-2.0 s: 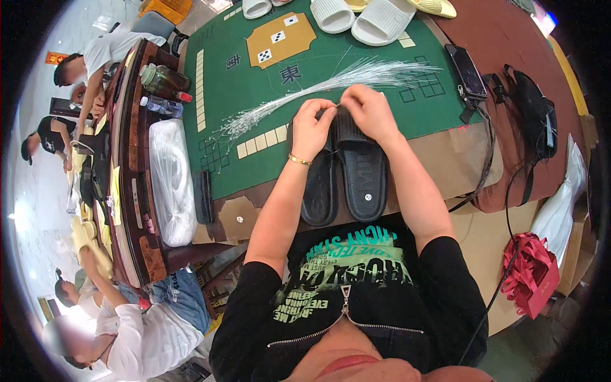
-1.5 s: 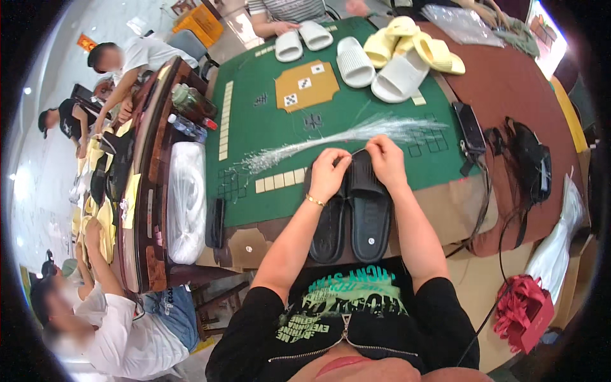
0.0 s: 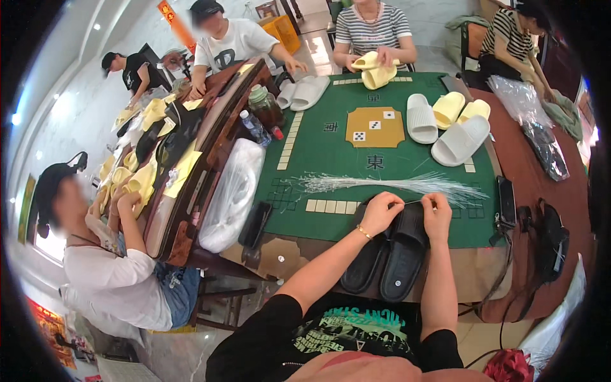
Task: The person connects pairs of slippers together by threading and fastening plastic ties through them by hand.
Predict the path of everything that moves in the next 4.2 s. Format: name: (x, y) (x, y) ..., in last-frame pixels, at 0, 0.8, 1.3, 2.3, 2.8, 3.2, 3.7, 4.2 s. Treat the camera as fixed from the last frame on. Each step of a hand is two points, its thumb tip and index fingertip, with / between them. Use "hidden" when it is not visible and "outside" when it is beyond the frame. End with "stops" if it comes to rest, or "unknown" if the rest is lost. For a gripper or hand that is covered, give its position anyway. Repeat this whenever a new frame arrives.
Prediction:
black slipper (left foot): (367, 251) (367, 251) (367, 251) (367, 251) (367, 251) (367, 251) (361, 228) (334, 209)
black slipper with size sticker: (405, 251) (405, 251) (405, 251) (405, 251) (405, 251) (405, 251) (405, 251) (370, 241)
thin clear plastic tie: (412, 202) (405, 204) (394, 202) (396, 203) (394, 200) (398, 204) (395, 195) hidden
left hand: (400, 206)/(398, 202) (364, 233)/(388, 216) outside unknown
right hand: (423, 197)/(424, 198) (411, 201)/(414, 201) (409, 199)/(411, 200) (411, 201)/(413, 201) (408, 199)/(409, 199) (413, 203)/(415, 204) (413, 193)/(414, 193) (445, 188)/(442, 188)

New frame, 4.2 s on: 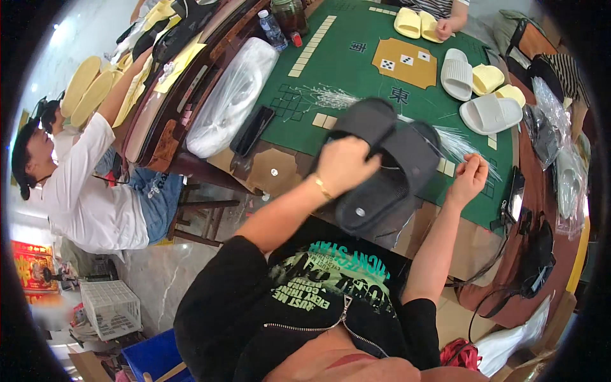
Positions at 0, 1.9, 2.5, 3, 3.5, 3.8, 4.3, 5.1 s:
black slipper (left foot): (357, 132) (263, 110) stops
black slipper with size sticker: (391, 179) (288, 130) stops
white slipper (left foot): (491, 114) (491, 114) (491, 114) (483, 118) (477, 96) (380, 181) (372, 183) (385, 165)
white slipper with size sticker: (456, 74) (456, 74) (456, 74) (456, 74) (439, 82) (400, 121) (398, 121) (442, 148)
left hand: (377, 159)/(361, 155) (387, 208)/(381, 207) (382, 199)/(378, 199) (382, 200)/(378, 200) (379, 182)/(377, 143) (359, 158)/(359, 140) (337, 160)/(340, 151) (367, 111)/(372, 99)
right hand: (476, 157)/(472, 156) (435, 155)/(433, 156) (484, 127)/(489, 125) (488, 109)/(496, 110) (507, 103)/(504, 107) (434, 195)/(429, 186) (432, 141)/(439, 122) (465, 142)/(473, 137)

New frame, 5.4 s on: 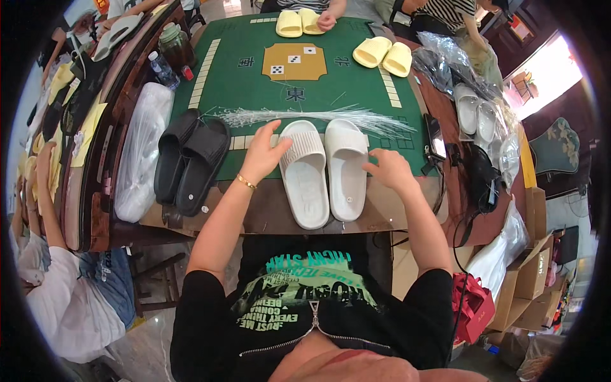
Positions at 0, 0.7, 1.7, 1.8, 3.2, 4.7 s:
white slipper (left foot): (305, 173) (297, 179) stops
left hand: (290, 140)/(278, 121) (296, 152)/(290, 138) (320, 117)/(319, 108) (321, 117)/(320, 108) (323, 130)/(322, 131) (320, 121)/(321, 121)
right hand: (366, 167)/(374, 157) (360, 160)/(365, 146) (350, 133)/(349, 129) (349, 130)/(349, 126) (331, 129)/(333, 129) (337, 127)/(339, 128)

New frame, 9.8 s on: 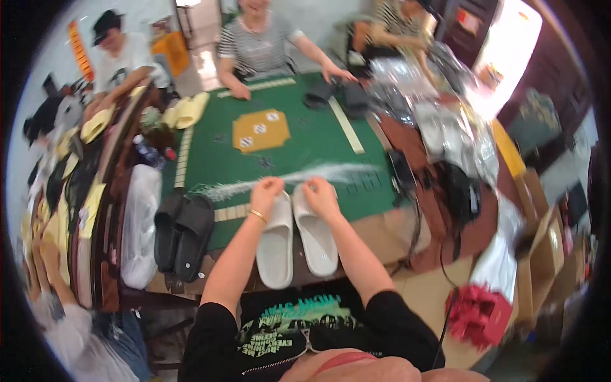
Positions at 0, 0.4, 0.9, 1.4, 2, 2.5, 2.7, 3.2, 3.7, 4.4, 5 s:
white slipper (left foot): (275, 241) (275, 241) (275, 241) (275, 241) (275, 241) (275, 241) (275, 241) (275, 241) (275, 241) (271, 235) (158, 223)
white slipper with size sticker: (316, 232) (316, 232) (316, 232) (316, 232) (316, 232) (316, 232) (316, 232) (316, 232) (316, 232) (310, 238) (196, 226)
thin clear plastic tie: (294, 182) (298, 184) (295, 183) (301, 188) (305, 187) (304, 188) (303, 186) (300, 191) (289, 189) hidden hidden
left hand: (282, 182)/(283, 182) (283, 183)/(284, 183) (283, 183)/(283, 182) (295, 191)/(296, 190) (302, 191)/(302, 188) (301, 191)/(302, 190) (300, 189)/(300, 189) (298, 193)/(298, 192) (274, 192)/(274, 188) (295, 237)/(279, 244) (180, 219)/(166, 233)
right hand: (304, 186)/(307, 184) (308, 189)/(309, 189) (304, 190)/(305, 190) (305, 194)/(305, 193) (307, 190)/(307, 189) (306, 191)/(307, 190) (306, 190)/(306, 189) (304, 191)/(306, 191) (305, 190)/(305, 190) (316, 184)/(313, 183) (326, 181)/(323, 182)

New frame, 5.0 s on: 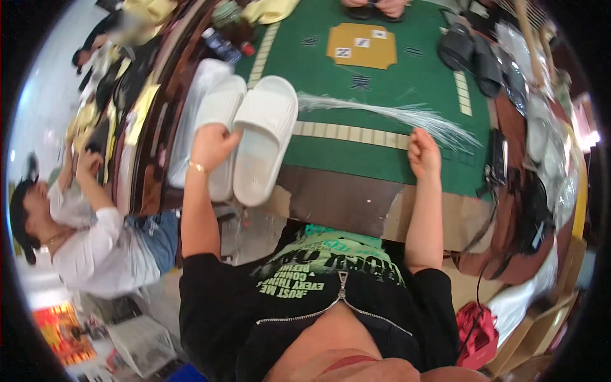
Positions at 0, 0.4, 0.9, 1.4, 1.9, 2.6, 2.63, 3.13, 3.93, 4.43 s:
white slipper (left foot): (218, 129) (200, 128) (204, 136) stops
white slipper with size sticker: (262, 139) (241, 130) stops
second black slipper (left foot): (455, 46) (455, 46) (455, 46) (455, 46) (452, 47) (456, 31) (453, 30) (375, 143) (353, 163) (353, 163)
second black slipper with size sticker: (486, 65) (486, 65) (486, 65) (486, 65) (480, 62) (492, 43) (492, 41) (434, 184) (402, 183) (402, 183)
left hand: (244, 132)/(224, 144) (240, 125)/(233, 128) (351, 170)/(348, 168) (349, 173)/(347, 171) (351, 172)/(349, 172) (355, 175)/(354, 174) (355, 175)/(353, 174) (305, 147)/(315, 142) (71, 200)/(61, 128) (81, 174)/(82, 76)
right hand: (419, 130)/(416, 130) (420, 133)/(415, 133) (460, 100)/(459, 94) (478, 80)/(477, 81) (466, 65)/(464, 66) (505, 67)/(500, 67) (508, 67)/(503, 69) (426, 122)/(438, 129) (419, 127)/(417, 120) (438, 130)/(433, 125)

